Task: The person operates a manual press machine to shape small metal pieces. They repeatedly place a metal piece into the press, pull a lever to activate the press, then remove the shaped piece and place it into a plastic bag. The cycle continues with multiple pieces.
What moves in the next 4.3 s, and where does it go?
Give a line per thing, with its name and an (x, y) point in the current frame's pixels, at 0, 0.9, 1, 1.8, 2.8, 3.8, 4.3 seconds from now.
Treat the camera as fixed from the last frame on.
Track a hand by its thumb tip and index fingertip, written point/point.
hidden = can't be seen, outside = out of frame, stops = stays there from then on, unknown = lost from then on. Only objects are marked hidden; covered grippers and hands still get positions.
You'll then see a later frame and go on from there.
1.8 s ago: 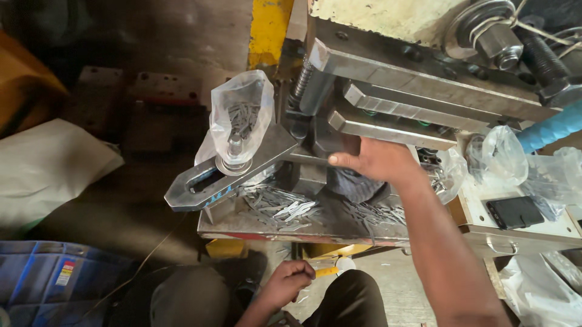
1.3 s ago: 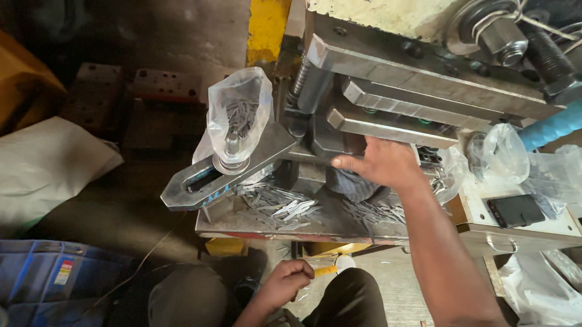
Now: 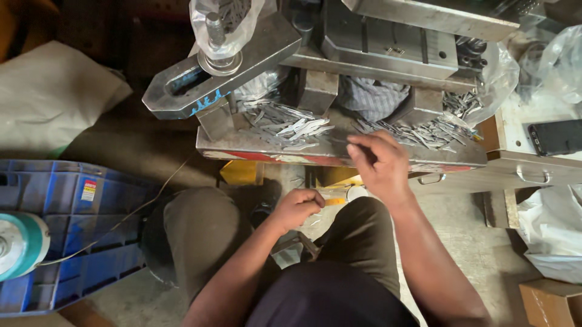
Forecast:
left hand: (319, 208)/(323, 207) (320, 209)/(324, 209) (321, 210)/(325, 209) (323, 210)/(327, 210) (330, 204)/(335, 203) (330, 207)/(332, 207) (331, 211)/(333, 210)
right hand: (351, 147)/(353, 138) (340, 159)/(353, 143) (342, 160)/(356, 142) (369, 160)/(372, 155) (359, 47)/(385, 1) (367, 68)/(399, 4) (350, 76)/outside

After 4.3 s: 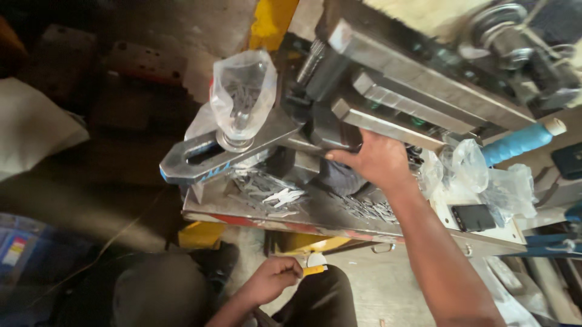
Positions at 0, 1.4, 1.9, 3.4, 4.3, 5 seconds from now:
yellow utility knife: (312, 270) (341, 137) (336, 131) (277, 260) stops
left hand: (299, 280)/(301, 278) (324, 148)/(329, 146) (325, 133)/(326, 129) (259, 269)/(262, 269) (257, 274)/(261, 274) (260, 275)/(263, 275)
right hand: (327, 158)/(352, 107) (356, 229)/(359, 225) (354, 229)/(358, 224) (355, 183)/(382, 146) (369, 174)/(388, 152) (377, 168)/(395, 152)

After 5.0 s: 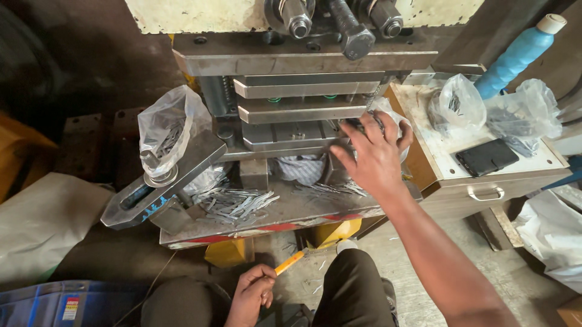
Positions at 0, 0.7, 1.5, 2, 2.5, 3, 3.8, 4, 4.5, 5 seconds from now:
yellow utility knife: (287, 263) (288, 265) (293, 265) (295, 266) (304, 266) (307, 269) (304, 269) (299, 272) stops
small thin metal strip: (333, 125) (330, 124) (327, 123) (334, 121) hidden hidden hidden hidden hidden (303, 222)
left hand: (271, 278)/(275, 278) (270, 279)/(273, 278) (278, 281)/(281, 281) (279, 283)/(283, 281) (289, 285)/(291, 286) (293, 291)/(295, 291) (290, 290)/(292, 290) (283, 295)/(287, 295) (285, 292)/(288, 292) (284, 290)/(287, 290)
right hand: (333, 149)/(344, 127) (398, 149)/(410, 133) (334, 146)/(326, 129) (334, 140)/(335, 128) (314, 151)/(332, 116) (313, 136)/(329, 105) (311, 136)/(330, 98) (310, 145)/(326, 106) (314, 206)/(318, 186) (309, 223)/(310, 217)

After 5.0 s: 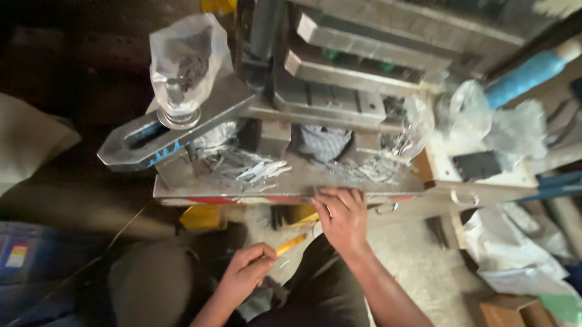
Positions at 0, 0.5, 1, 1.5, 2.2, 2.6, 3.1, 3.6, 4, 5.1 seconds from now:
yellow utility knife: (288, 245) (295, 246) (295, 246) (297, 248) (298, 248) (299, 250) (297, 246) (296, 247) (295, 247) (278, 246)
small thin metal strip: (309, 198) (320, 189) (357, 104) hidden hidden hidden hidden hidden hidden hidden
left hand: (271, 263)/(274, 263) (278, 265)/(280, 266) (279, 266)/(281, 267) (280, 268)/(281, 270) (280, 269)/(283, 270) (282, 270)/(284, 270) (280, 265)/(282, 265) (281, 266)/(283, 267) (277, 265)/(280, 265) (259, 259)/(263, 258)
right hand: (315, 200)/(318, 193) (330, 196)/(333, 192) (365, 120)/(364, 114) (333, 101)/(353, 75) (338, 104)/(361, 72) (337, 111)/(361, 75) (332, 109)/(363, 68) (337, 107)/(368, 70) (335, 114)/(368, 77) (321, 175)/(324, 183)

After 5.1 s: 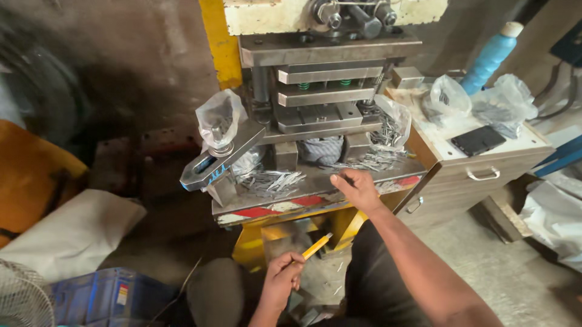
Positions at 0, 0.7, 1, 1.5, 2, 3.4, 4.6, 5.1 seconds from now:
yellow utility knife: (315, 247) (312, 253) (311, 252) (304, 248) (307, 151) (298, 118) (302, 117) (294, 117)
left hand: (302, 262)/(305, 261) (299, 267)/(302, 265) (298, 266)/(302, 265) (291, 264)/(294, 262) (290, 179)/(294, 176) (291, 123)/(290, 120) (290, 119)/(292, 119) (286, 117)/(282, 119)
right hand: (333, 178)/(338, 185) (330, 183)/(338, 190) (330, 182)/(337, 187) (330, 187)/(335, 190) (327, 192)/(335, 193) stops

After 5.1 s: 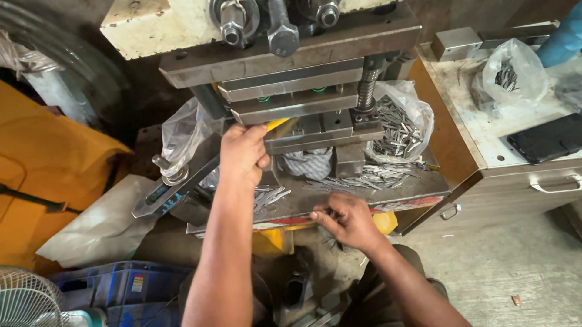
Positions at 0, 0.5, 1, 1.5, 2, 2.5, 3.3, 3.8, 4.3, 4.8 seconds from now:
yellow utility knife: (276, 124) (287, 122) (290, 121) (292, 121) (294, 121) (306, 136) (337, 260) (337, 253) stops
left hand: (265, 125)/(261, 127) (276, 127)/(276, 126) (279, 129)/(280, 127) (289, 127)/(287, 124) (290, 126)/(291, 126) (295, 157)/(294, 153) (329, 258)/(330, 256) (327, 253)/(329, 251) stops
right hand: (313, 215)/(324, 212) (315, 214)/(321, 210) (316, 211)/(322, 206) (316, 211)/(324, 206) (314, 211)/(321, 207) (318, 211)/(324, 206) (321, 147)/(330, 106) (372, 131)/(370, 125) (440, 145)/(455, 128) (332, 174)/(336, 154)

